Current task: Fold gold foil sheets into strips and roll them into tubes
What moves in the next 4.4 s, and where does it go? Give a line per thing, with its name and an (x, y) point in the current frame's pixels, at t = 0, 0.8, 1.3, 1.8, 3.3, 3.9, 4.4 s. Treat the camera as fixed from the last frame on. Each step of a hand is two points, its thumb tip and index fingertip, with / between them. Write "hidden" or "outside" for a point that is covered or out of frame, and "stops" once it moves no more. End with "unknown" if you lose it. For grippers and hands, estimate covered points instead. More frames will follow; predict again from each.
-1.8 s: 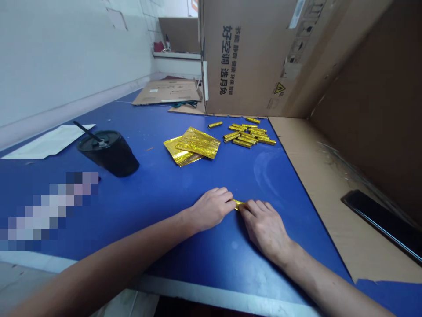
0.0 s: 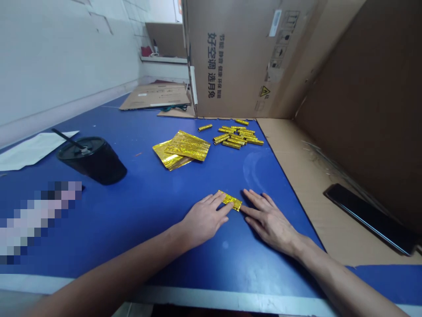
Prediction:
left hand: (226, 218)/(232, 205) (225, 218)/(234, 206) (223, 217)/(234, 207) (220, 217)/(233, 207) (230, 229)/(233, 201) (235, 218)/(231, 189) (230, 256)/(229, 211)
right hand: (251, 217)/(238, 208) (244, 221)/(239, 204) (241, 226)/(237, 201) (240, 229)/(235, 205) (233, 241)/(231, 208) (228, 245)/(230, 211) (247, 216)/(241, 201)

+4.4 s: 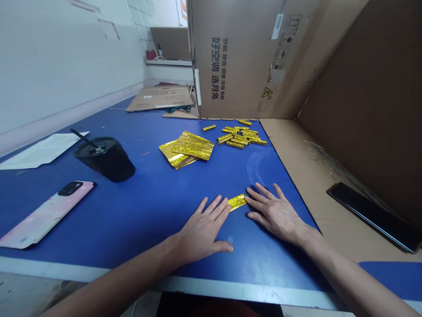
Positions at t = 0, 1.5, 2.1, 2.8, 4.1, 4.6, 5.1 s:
left hand: (234, 250)/(232, 208) (229, 207)/(230, 207) (238, 228)/(234, 201) (249, 235)/(244, 195) (244, 247)/(242, 208) (244, 248)/(242, 206) (236, 228)/(240, 197)
right hand: (250, 213)/(244, 199) (237, 227)/(237, 199) (232, 236)/(234, 202) (230, 254)/(232, 217) (255, 223)/(249, 205) (243, 235)/(240, 201) (241, 250)/(242, 215)

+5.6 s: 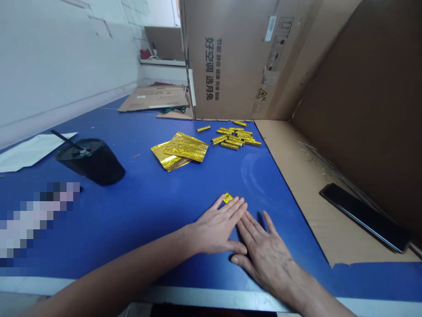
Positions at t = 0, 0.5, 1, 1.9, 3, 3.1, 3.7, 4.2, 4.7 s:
left hand: (250, 253)/(249, 207) (236, 259)/(233, 211) (239, 265)/(236, 213) (252, 248)/(246, 202) (240, 278)/(237, 217) (240, 277)/(236, 217) (230, 216)/(234, 211) (227, 207)/(235, 204) (226, 195)/(232, 191)
right hand: (231, 257)/(234, 219) (245, 224)/(242, 201) (221, 242)/(224, 205) (240, 239)/(241, 207) (220, 244)/(221, 207) (226, 237)/(226, 204) (243, 210)/(236, 202) (241, 203)/(238, 204) (241, 192)/(239, 196)

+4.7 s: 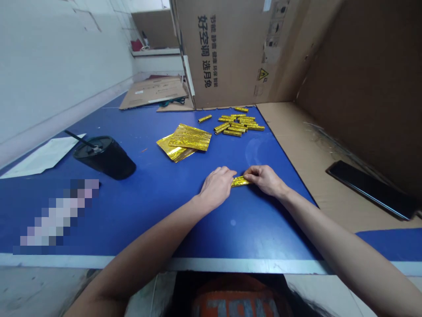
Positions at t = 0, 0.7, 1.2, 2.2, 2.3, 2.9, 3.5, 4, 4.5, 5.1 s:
left hand: (232, 179)/(237, 175) (251, 213)/(248, 185) (245, 221)/(237, 186) (255, 233)/(246, 192) (254, 233)/(245, 194) (242, 205)/(238, 181) (246, 203)/(241, 178) (233, 186)/(231, 180) (231, 184)/(232, 182) (232, 185)/(236, 182)
right hand: (246, 176)/(245, 180) (233, 196)/(232, 178) (241, 205)/(242, 179) (240, 208)/(235, 182) (243, 199)/(238, 178) (247, 213)/(246, 187) (249, 210)/(246, 187) (247, 184)/(244, 177) (247, 182)/(245, 183) (251, 177)/(249, 181)

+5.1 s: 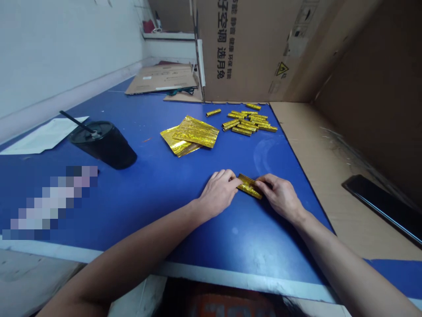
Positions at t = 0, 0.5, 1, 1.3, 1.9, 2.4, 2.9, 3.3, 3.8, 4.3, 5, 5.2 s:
left hand: (236, 189)/(241, 186) (239, 188)/(242, 189) (238, 190)/(239, 187) (239, 184)/(238, 186) (239, 184)/(233, 185) (238, 184)/(232, 185) (238, 185)/(235, 183) (240, 187)/(240, 183) (246, 191)/(243, 188) (256, 213)/(249, 193) stops
right hand: (258, 182)/(255, 186) (258, 199)/(252, 198) (260, 191)/(257, 192) (261, 188)/(258, 191) (260, 189)/(259, 191) (260, 188)/(259, 191) (259, 188)/(258, 184) (259, 188)/(257, 182) (259, 187)/(257, 183) (263, 185)/(261, 179) (258, 208)/(255, 194) (259, 209)/(254, 195)

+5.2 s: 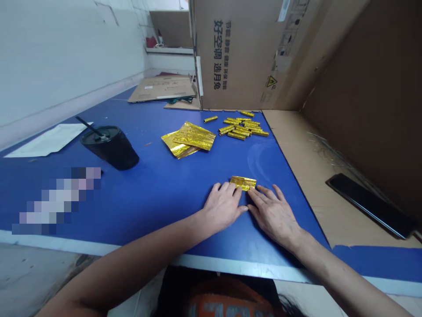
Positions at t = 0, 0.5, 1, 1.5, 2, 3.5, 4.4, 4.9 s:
folded gold foil strip: (243, 183) (243, 186) (242, 187) (240, 189) (241, 190) (235, 196) (233, 191) (235, 195)
left hand: (247, 207)/(242, 190) (237, 202)/(239, 189) (230, 198)/(238, 187) (233, 194)/(239, 185) (234, 199)/(237, 185) (234, 192)/(235, 189) (229, 188)/(228, 188) (231, 189)/(230, 193)
right hand: (251, 205)/(247, 192) (237, 220)/(237, 204) (230, 224)/(232, 201) (221, 235)/(226, 200) (238, 172)/(236, 174) (238, 184)/(243, 190) (237, 182)/(241, 187) (234, 186)/(240, 195)

